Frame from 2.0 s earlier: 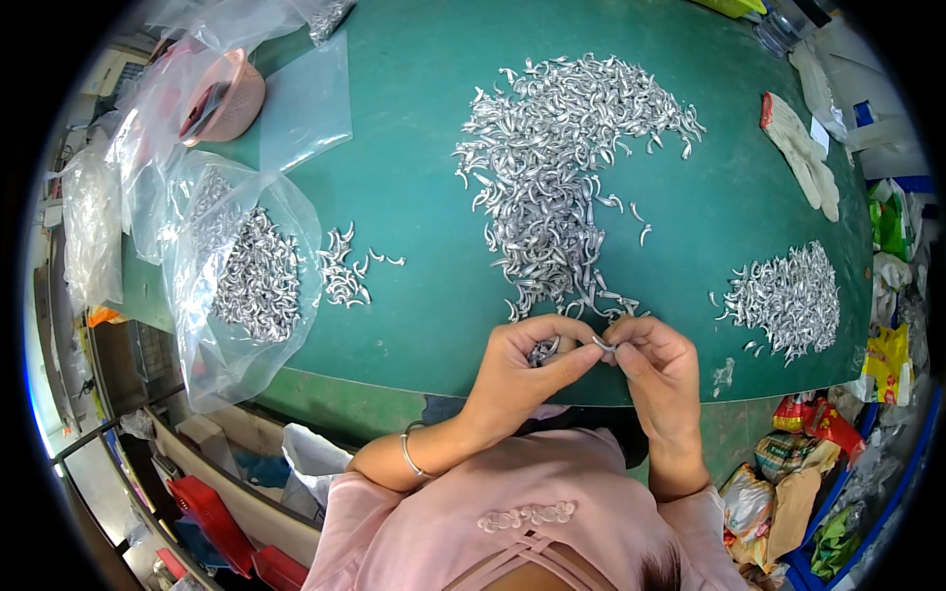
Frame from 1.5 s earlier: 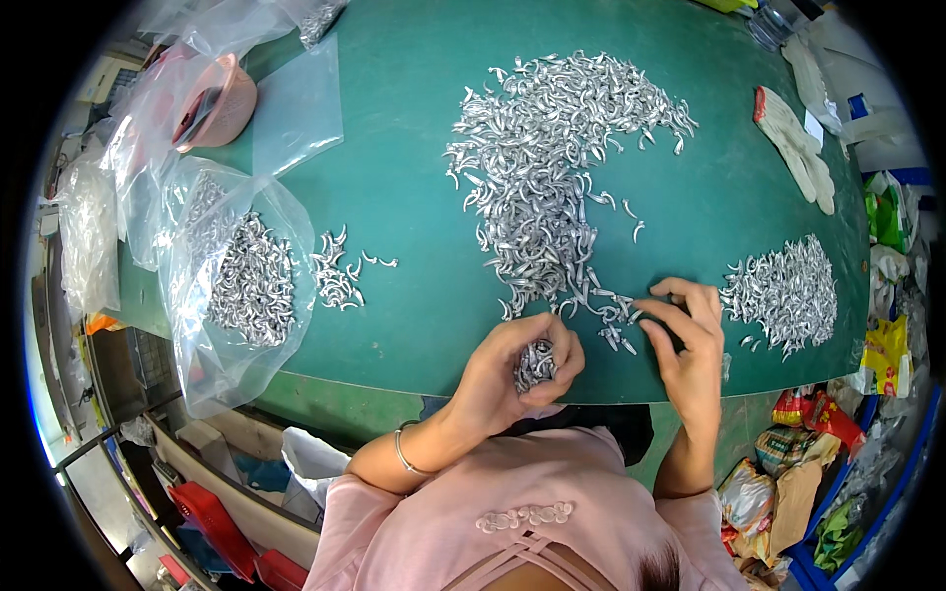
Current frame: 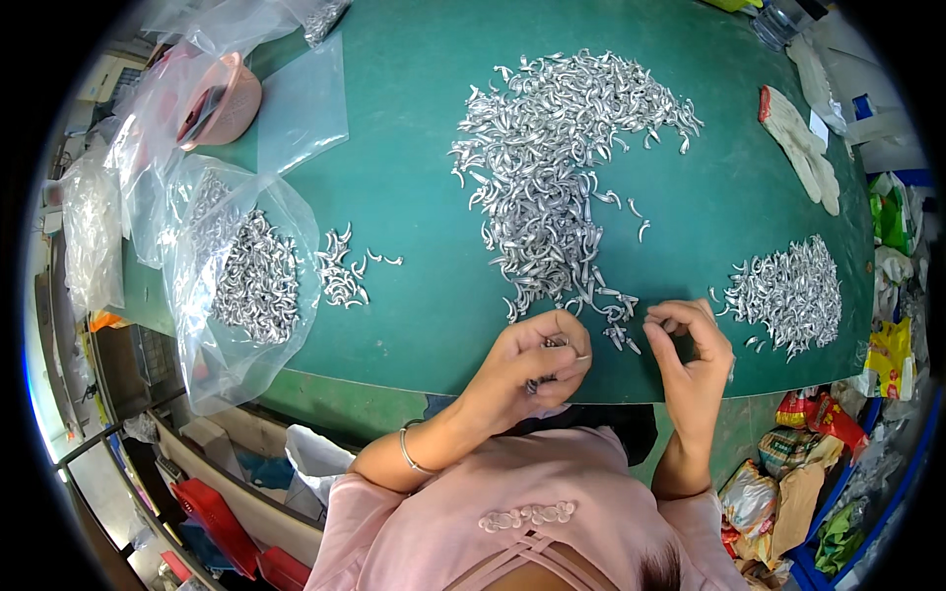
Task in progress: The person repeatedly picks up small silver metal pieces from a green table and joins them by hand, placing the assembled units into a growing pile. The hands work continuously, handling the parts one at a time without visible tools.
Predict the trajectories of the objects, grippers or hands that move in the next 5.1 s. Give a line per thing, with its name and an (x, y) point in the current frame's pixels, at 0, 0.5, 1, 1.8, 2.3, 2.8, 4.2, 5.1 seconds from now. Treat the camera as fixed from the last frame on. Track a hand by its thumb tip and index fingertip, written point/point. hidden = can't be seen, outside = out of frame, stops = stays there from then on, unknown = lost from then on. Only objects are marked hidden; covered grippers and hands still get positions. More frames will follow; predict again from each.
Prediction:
handful of silver metal pieces: (544, 363) (543, 344) (542, 351) (472, 328) (407, 315) (520, 350) hidden (532, 345)
left hand: (572, 341)/(581, 357) (576, 325)/(600, 338) (583, 337)/(597, 353) (508, 311)/(506, 300) (441, 294)/(447, 288) (560, 341)/(575, 355) (558, 309)/(571, 348) (573, 331)/(583, 344)
right hand: (641, 334)/(647, 320) (641, 322)/(649, 312) (646, 305)/(656, 288) (622, 333)/(634, 314) (648, 321)/(655, 307) (636, 314)/(645, 305) (640, 335)/(647, 325) (618, 338)/(624, 321)

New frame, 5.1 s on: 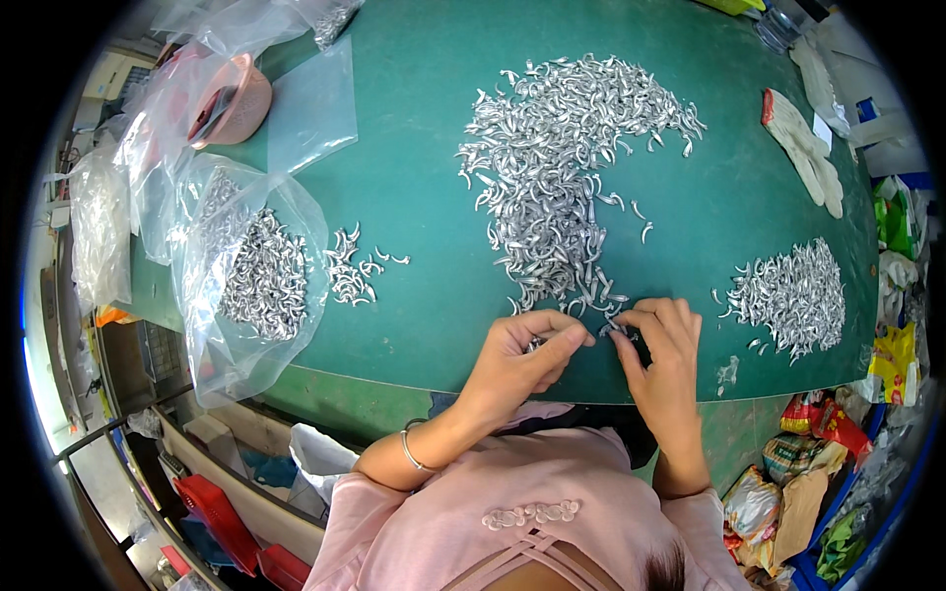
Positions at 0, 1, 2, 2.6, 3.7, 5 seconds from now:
handful of silver metal pieces: (535, 344) (549, 373) (544, 365) (468, 344) (549, 359) (550, 363)
small curved silver piece: hidden (618, 350) (634, 349) (528, 322) hidden hidden
left hand: (576, 330)/(585, 344) (599, 367)/(603, 343) (592, 361)/(597, 339) (508, 335)/(507, 328) (583, 359)/(587, 367) (587, 365)/(592, 369)
right hand: (620, 338)/(626, 322) (614, 359)/(613, 343) (641, 355)/(645, 344) (630, 352)/(631, 335) (615, 363)/(624, 348) (623, 362)/(635, 348)

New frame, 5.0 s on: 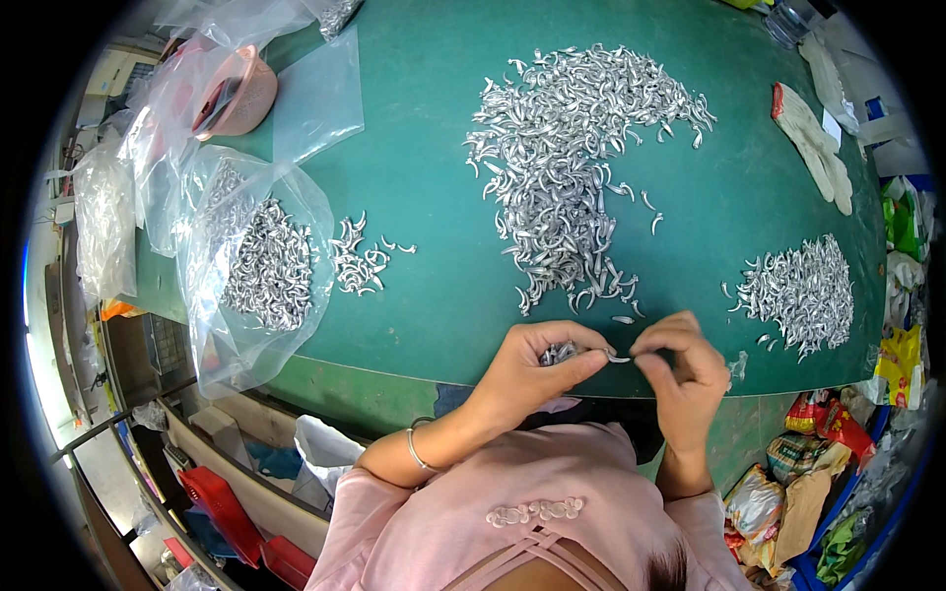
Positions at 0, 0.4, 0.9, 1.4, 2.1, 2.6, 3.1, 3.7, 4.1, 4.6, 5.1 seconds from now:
small curved silver piece: (624, 319) (625, 325) (614, 357) (617, 359) hidden hidden hidden hidden hidden hidden hidden
small curved silver piece: (637, 309) (637, 309) (637, 309) (637, 309) (636, 308) (614, 347) (618, 353) (601, 356) (601, 340) hidden hidden
small curved silver piece: hidden hidden hidden hidden hidden hidden hidden (633, 284) (637, 311) (621, 338) (612, 350)
left hand: (595, 358)/(600, 362) (584, 339)/(588, 351) (601, 356)/(601, 355) (603, 365)/(607, 353) (582, 326)/(604, 333) (603, 358)/(608, 345) (606, 363)/(611, 352) (588, 348)/(593, 356) (591, 340)/(598, 334) (580, 341)/(596, 329) (601, 340)/(601, 347)
right hand: (631, 354)/(644, 341) (632, 335)/(639, 323) (612, 366)/(620, 354) (616, 363)/(624, 348) (646, 323)/(653, 306) (626, 353)/(629, 341) (624, 360)/(634, 348) (644, 294)/(644, 279) (643, 322)/(649, 309) (624, 348)/(629, 333) (618, 354)/(616, 339)

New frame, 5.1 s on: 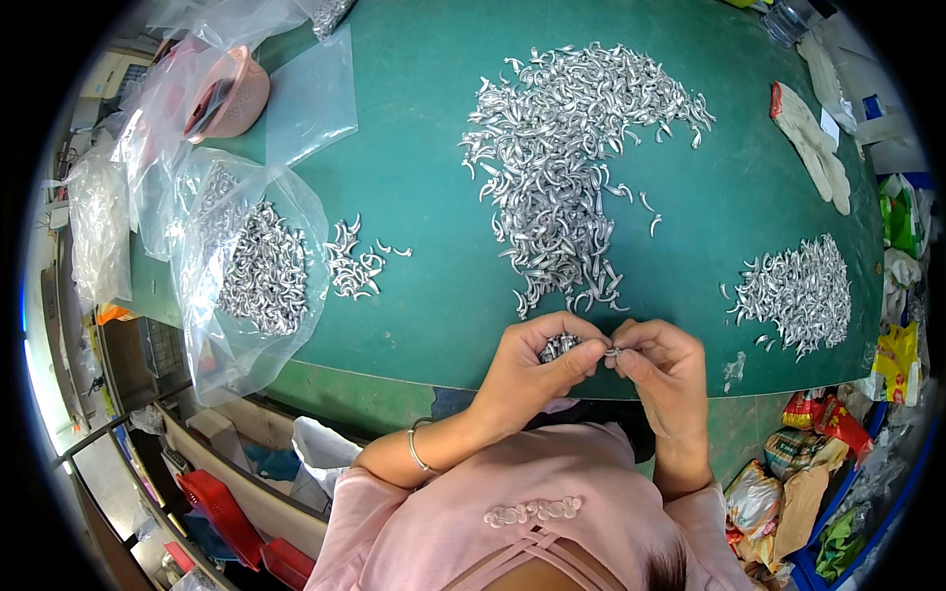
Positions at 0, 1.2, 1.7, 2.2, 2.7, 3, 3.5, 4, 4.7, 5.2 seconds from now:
handful of silver metal pieces: (557, 349) hidden hidden hidden (477, 426) (489, 413) (507, 393) hidden hidden (529, 341)
left hand: (600, 343)/(599, 350) (492, 300)/(517, 309) (471, 325)/(485, 331) (483, 369)/(496, 378) (495, 390)/(514, 394) (514, 371)/(534, 378) (512, 364)/(534, 367) (526, 351)/(551, 355) (540, 325)/(569, 318) (571, 338)/(582, 323)
right hand: (617, 357)/(615, 342) (565, 337)/(546, 278) (307, 230)/(303, 196) (253, 282)/(246, 252) (292, 457)/(265, 420) (344, 526)/(303, 487) (395, 579)/(317, 517) (715, 243)/(653, 145) (611, 274)/(610, 254) (633, 313)/(633, 291)

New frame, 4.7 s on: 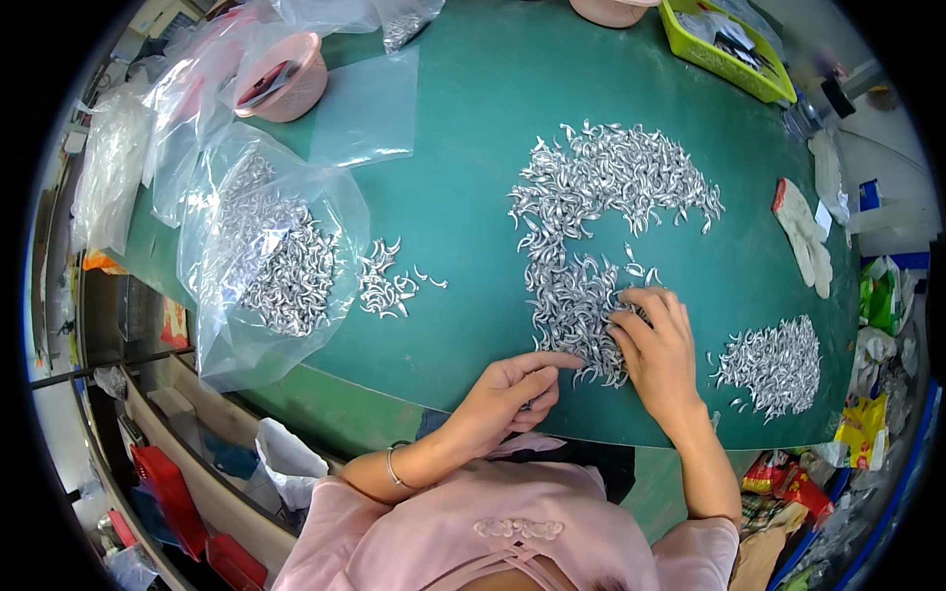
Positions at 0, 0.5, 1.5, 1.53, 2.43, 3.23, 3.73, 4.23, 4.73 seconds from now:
handful of silver metal pieces: hidden (544, 382) (558, 390) (558, 390) (540, 385) (553, 391) (559, 393) (538, 385) (543, 385)
small curved silver piece: hidden (638, 364) (615, 397) (615, 397) hidden hidden hidden hidden hidden
left hand: (554, 369)/(578, 366) (581, 384)/(591, 372) (598, 401)/(602, 393) (598, 401)/(602, 393) (574, 378)/(586, 382) (598, 397)/(602, 386) (598, 396)/(609, 393) (572, 375)/(584, 390) (577, 381)/(587, 386)
right hand: (618, 333)/(620, 316) (634, 369)/(637, 350) (616, 405)/(625, 391) (616, 405)/(625, 392) (649, 363)/(658, 346) (618, 394)/(626, 393) (616, 406)/(629, 396) (672, 376)/(682, 363) (635, 376)/(643, 371)

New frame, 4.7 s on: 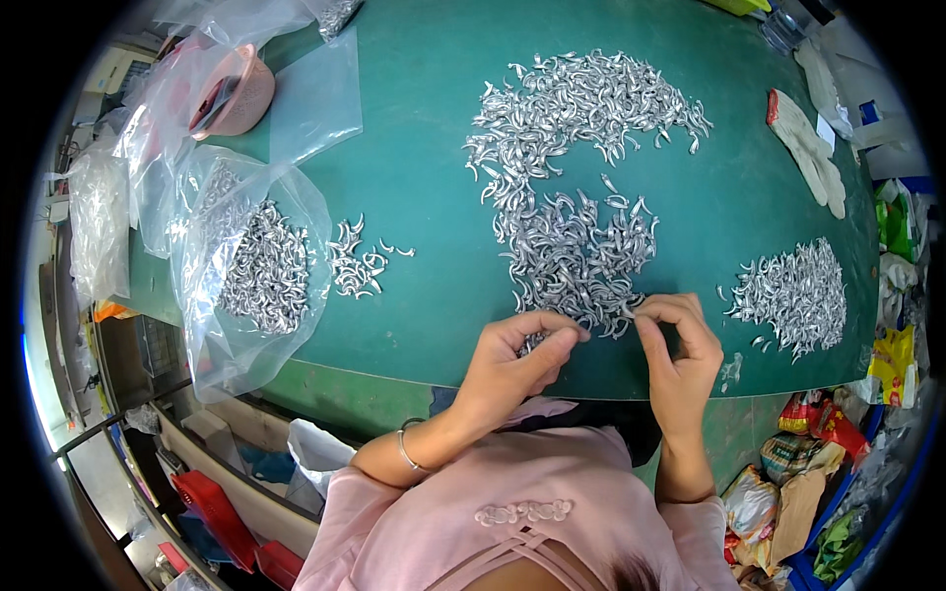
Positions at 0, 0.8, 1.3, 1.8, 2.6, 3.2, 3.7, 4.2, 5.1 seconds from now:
handful of silver metal pieces: (531, 344) (542, 379) (537, 348) (535, 352) (533, 360) (529, 370) (528, 365) (532, 362) (418, 247)
left hand: (567, 335)/(582, 339) (560, 337)/(570, 364) (569, 334)/(590, 355) unknown
right hand: (635, 321)/(642, 315) (623, 304)/(627, 292) (600, 302)/(605, 283) (612, 309)/(616, 289) (612, 348)/(611, 336) (614, 353)/(610, 339) (613, 350)/(610, 334) (618, 352)/(616, 336) (593, 340)/(585, 322)

